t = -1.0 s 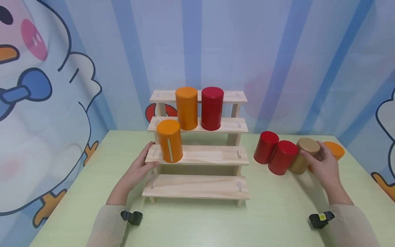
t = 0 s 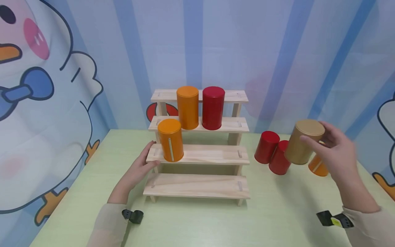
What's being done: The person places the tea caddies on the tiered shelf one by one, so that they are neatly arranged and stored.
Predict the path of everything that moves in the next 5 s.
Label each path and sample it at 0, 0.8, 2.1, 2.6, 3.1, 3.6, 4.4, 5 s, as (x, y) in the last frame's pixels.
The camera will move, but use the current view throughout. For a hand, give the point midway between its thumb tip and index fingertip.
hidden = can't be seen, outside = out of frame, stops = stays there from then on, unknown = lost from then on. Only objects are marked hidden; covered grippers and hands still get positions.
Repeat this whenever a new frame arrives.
gold tea caddy: (304, 141) (246, 135) (202, 137) (201, 138) stops
right hand: (301, 127) (245, 122) (202, 124) unknown

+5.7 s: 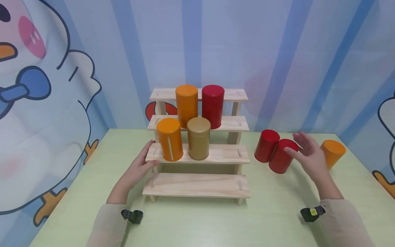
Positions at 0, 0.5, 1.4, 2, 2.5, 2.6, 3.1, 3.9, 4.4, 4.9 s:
red tea caddy: (283, 156) (284, 156) (283, 156) (288, 152) (286, 143) (282, 141) (256, 137) (232, 136) (226, 138) (225, 139)
right hand: (285, 137) (283, 142) (280, 143) (286, 139) (285, 129) (281, 127) (256, 123) (232, 122) (226, 125) (224, 126)

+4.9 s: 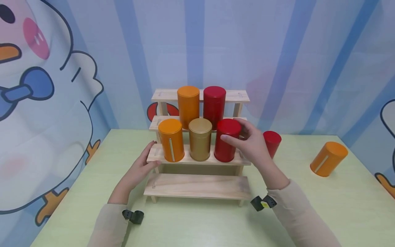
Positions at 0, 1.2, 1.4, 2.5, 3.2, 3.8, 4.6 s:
right hand: (225, 127) (258, 120) (280, 121) (326, 134) unknown

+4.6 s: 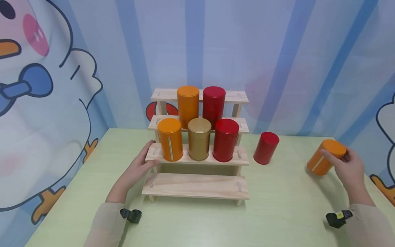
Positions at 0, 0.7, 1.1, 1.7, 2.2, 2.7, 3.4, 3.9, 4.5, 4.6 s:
orange tea caddy: (326, 157) (307, 153) (290, 158) (260, 166) (229, 170) (205, 173) (190, 172) (187, 172) stops
right hand: (321, 146) (301, 141) (285, 146) (256, 153) (227, 157) (203, 160) (188, 159) (185, 159) stops

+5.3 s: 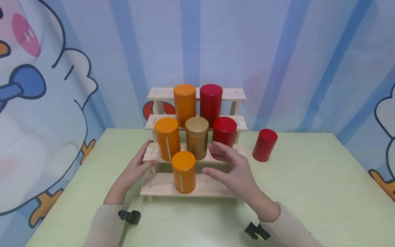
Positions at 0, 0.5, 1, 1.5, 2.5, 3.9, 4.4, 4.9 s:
red tea caddy: (265, 145) (265, 145) (265, 145) (265, 145) (264, 146) (271, 154) (247, 168) (219, 171)
right hand: (206, 154) (252, 137) (270, 126) (272, 126) (266, 133) (272, 140) (251, 151) (222, 157)

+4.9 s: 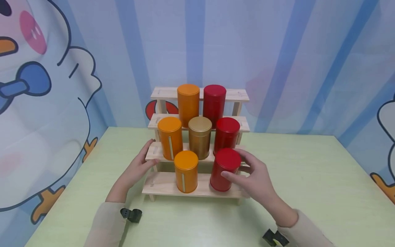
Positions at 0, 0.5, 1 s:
red tea caddy: (225, 169) (214, 171) (214, 171)
right hand: (224, 157) (213, 160) (212, 160)

